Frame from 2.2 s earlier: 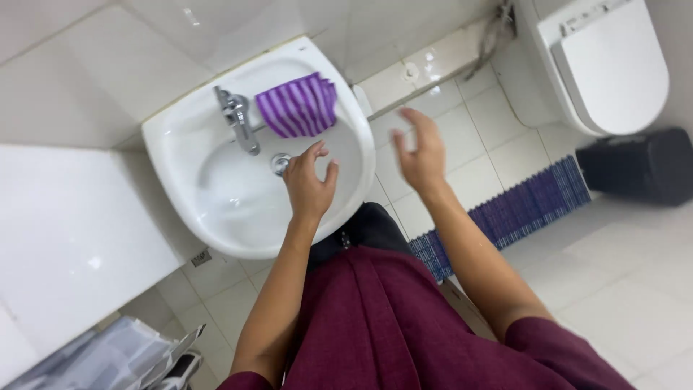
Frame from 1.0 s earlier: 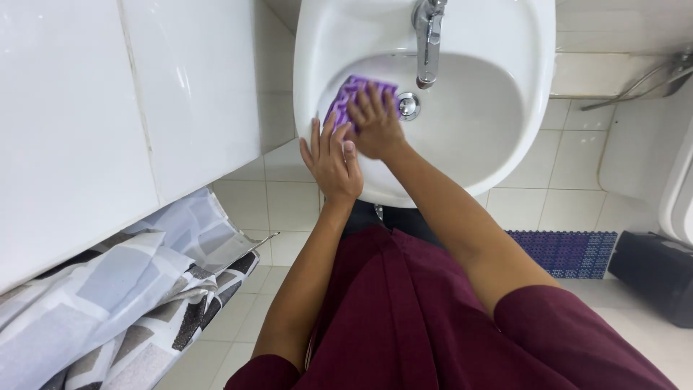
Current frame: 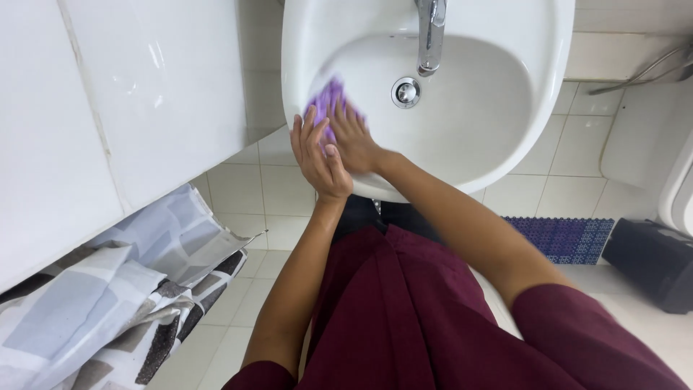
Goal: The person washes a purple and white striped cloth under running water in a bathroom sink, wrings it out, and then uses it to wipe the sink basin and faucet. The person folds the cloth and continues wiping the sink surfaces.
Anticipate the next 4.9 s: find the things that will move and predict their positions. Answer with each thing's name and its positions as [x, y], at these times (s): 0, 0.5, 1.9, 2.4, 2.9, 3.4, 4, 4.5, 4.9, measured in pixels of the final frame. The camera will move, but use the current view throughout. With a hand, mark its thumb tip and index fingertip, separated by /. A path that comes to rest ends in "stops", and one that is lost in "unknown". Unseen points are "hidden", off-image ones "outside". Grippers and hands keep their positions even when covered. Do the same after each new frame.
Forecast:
purple and white striped cloth: [330, 107] [403, 79] [424, 184] [355, 6] [295, 23] [300, 58] [499, 95] [524, 45] outside
left hand: [328, 143]/[328, 117] [333, 136]/[335, 118] [297, 140]/[299, 107] [305, 118]/[287, 92] [299, 119]/[286, 96] [294, 131]/[281, 106] [372, 137]/[364, 110] [325, 101]/[299, 72] [304, 106]/[294, 81]
right hand: [329, 131]/[341, 98] [394, 112]/[397, 73] [411, 202]/[411, 171] [340, 24]/outside [286, 34]/outside [290, 84]/[289, 41] [493, 99]/[501, 89] [484, 64]/[495, 30] [358, 27]/outside

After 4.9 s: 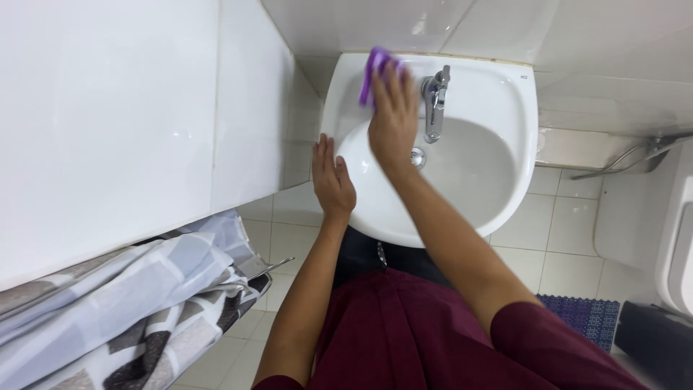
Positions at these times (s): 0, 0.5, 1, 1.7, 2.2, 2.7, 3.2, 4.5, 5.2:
purple and white striped cloth: [379, 74] [336, 91] [387, 240] [460, 198] [464, 194] [473, 202] [450, 218] [480, 244] [620, 297]
left hand: [338, 158]/[331, 140] [318, 167]/[319, 145] [363, 202]/[361, 183] [459, 199]/[457, 194] [433, 184]/[441, 181] [451, 190]/[454, 168] [441, 214]/[443, 193] [476, 232]/[487, 229] [624, 295]/[615, 290]
right hand: [383, 105]/[383, 74] [334, 108]/[335, 87] [387, 241]/[379, 223] [469, 194]/[482, 165] [518, 190]/[500, 185] [504, 207]/[509, 181] [472, 225]/[480, 196] [512, 246]/[519, 234] [670, 360]/[660, 348]

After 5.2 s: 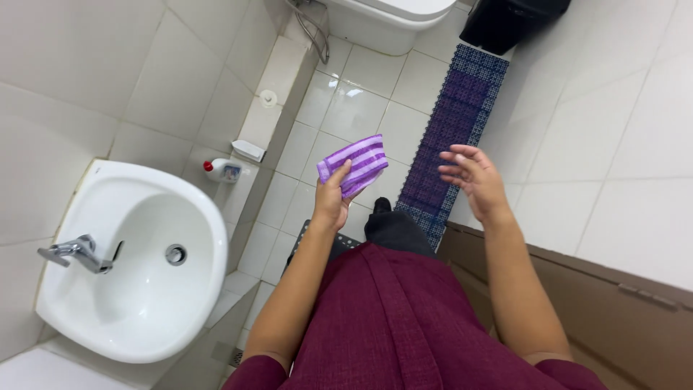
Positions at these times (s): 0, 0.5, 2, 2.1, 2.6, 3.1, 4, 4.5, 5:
purple and white striped cloth: [355, 165] [409, 85] hidden hidden outside [375, 46] [358, 47] [349, 48] [375, 69]
left hand: [348, 165]/[352, 160] [396, 84]/[389, 66] outside outside [425, 13]/[423, 13] [394, 49]/[379, 51] [335, 83]/[334, 82] [364, 61]/[347, 57] [394, 62]/[361, 67]
right hand: [459, 158]/[452, 151] [428, 76]/[430, 65] outside outside outside [375, 26]/[373, 16] [334, 53]/[337, 51] [373, 24]/outside outside

